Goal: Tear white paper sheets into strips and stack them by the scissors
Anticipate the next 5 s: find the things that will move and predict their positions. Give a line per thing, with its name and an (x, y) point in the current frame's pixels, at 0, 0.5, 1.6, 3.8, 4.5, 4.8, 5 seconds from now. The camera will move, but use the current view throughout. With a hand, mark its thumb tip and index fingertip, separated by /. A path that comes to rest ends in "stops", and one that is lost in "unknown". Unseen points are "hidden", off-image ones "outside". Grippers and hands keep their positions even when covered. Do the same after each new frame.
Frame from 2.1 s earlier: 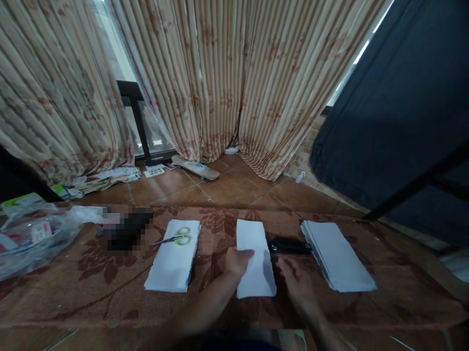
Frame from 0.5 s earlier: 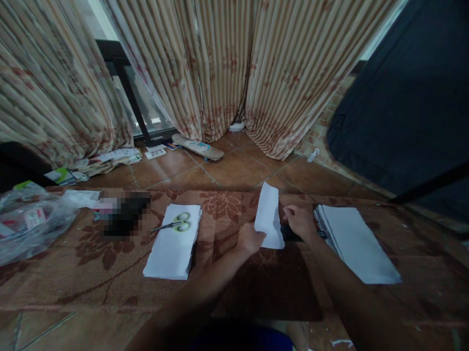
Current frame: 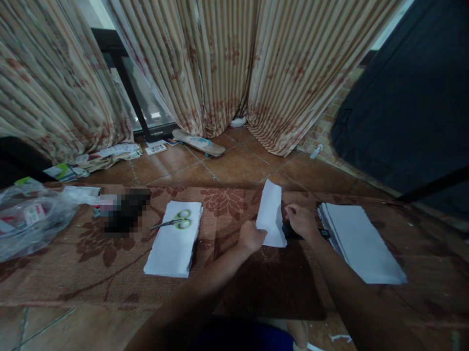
white paper bundle: (271, 214) (271, 217) (260, 216) (334, 217) stops
left hand: (264, 233)/(265, 232) (263, 233)/(264, 233) (267, 241)/(268, 238) (206, 294)/(208, 289) (175, 280)/(172, 269) (173, 280)/(166, 275) (172, 281)/(165, 276)
right hand: (288, 208)/(284, 212) (288, 209)/(285, 213) (286, 245)/(279, 248) outside (196, 252)/(187, 257) (191, 245)/(189, 252) (187, 240)/(182, 246)

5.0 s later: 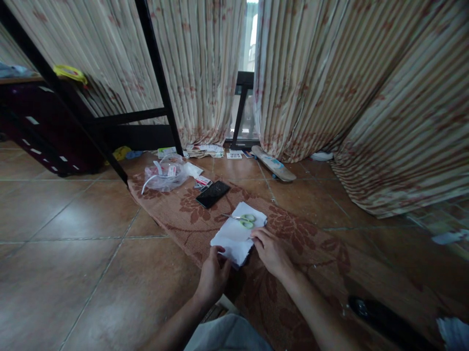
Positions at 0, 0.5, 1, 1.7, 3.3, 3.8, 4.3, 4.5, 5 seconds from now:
white paper sheet: (239, 231) (302, 277) (304, 283) (304, 284) hidden (303, 274) (322, 279) hidden hidden
white paper sheet: hidden (238, 232) (238, 232) (238, 232) (238, 234) (241, 223) (291, 265) (301, 277) (301, 277)
left hand: (230, 260)/(226, 253) (238, 265)/(234, 259) (304, 327)/(318, 320) (302, 321)/(313, 310) unknown
right hand: (254, 237)/(248, 239) (331, 316)/(316, 301) (332, 329)/(307, 306) (296, 263)/(295, 247) (245, 251)/(243, 257) (251, 233)/(246, 233) (326, 320)/(305, 296) (329, 332)/(308, 303) (328, 333)/(303, 302)

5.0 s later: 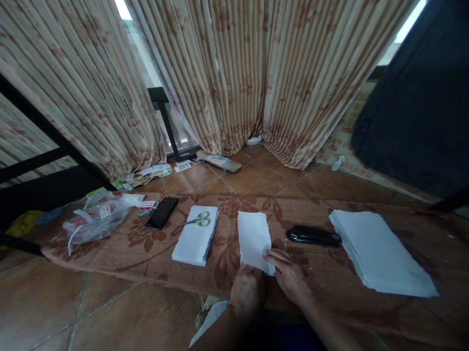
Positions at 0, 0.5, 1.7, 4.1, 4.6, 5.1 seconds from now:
white paper sheet: (196, 234) (196, 234) (196, 234) (193, 229) (191, 222) (235, 236)
left hand: (259, 278)/(265, 278) (258, 277)/(266, 275) (263, 277)/(267, 261) unknown
right hand: (280, 269)/(260, 259) (279, 270)/(259, 257) (280, 268)/(261, 259) (196, 235)/(195, 235) (190, 229)/(188, 231) (256, 263)/(257, 268)

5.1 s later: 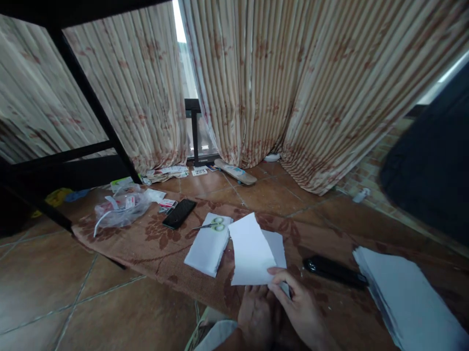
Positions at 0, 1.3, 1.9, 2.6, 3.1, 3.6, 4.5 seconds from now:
white paper sheet: (251, 252) (268, 261) stops
left hand: (281, 304)/(283, 289) (276, 306)/(282, 298) (274, 305)/(280, 300) (273, 282)/(276, 270) (281, 289)/(282, 275) stops
right hand: (274, 286)/(274, 291) (285, 287)/(276, 288) (295, 301)/(276, 287) (297, 298)/(279, 283) (293, 291)/(280, 282) (224, 259)/(219, 260) (216, 258)/(213, 263)

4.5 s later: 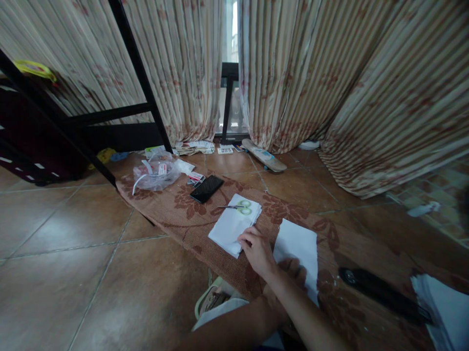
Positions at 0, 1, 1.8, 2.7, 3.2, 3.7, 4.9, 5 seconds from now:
white paper sheet: (235, 224) (297, 255) (295, 257) (294, 257) (293, 255) (313, 256) (311, 280) (311, 280)
left hand: (305, 289)/(305, 270) (291, 260)/(302, 277) (283, 253)/(282, 244) (279, 255)/(274, 240) (293, 255)/(289, 246) unknown
right hand: (241, 240)/(237, 244) (317, 296)/(304, 285) (316, 302)/(299, 288) (317, 299)/(297, 277) (319, 304)/(298, 279) (353, 277)/(334, 260) (350, 291)/(333, 286) (365, 291)/(348, 287)

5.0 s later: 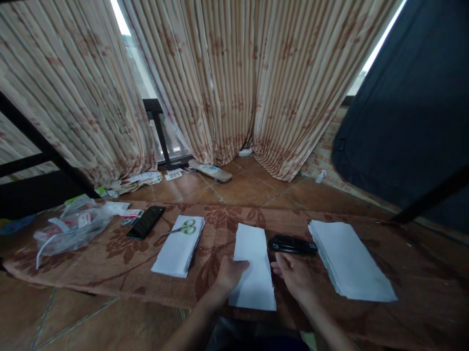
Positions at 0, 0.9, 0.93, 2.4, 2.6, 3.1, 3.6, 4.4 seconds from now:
white paper sheet: (252, 265) (262, 266) (262, 266) (262, 266) (261, 264) (253, 255) (255, 241) (260, 228)
left hand: (249, 265)/(250, 265) (255, 266)/(256, 268) (256, 266)/(256, 267) (256, 266)/(256, 267) (255, 266)/(255, 268) (250, 255)/(252, 257) (258, 261)/(256, 261) (256, 250)/(257, 251)
right hand: (276, 253)/(272, 256) (278, 225)/(274, 229) (278, 225)/(274, 229) (278, 230)/(273, 230) (286, 219)/(282, 219) (276, 270)/(271, 273) (269, 266)/(265, 271) (286, 222)/(284, 224)

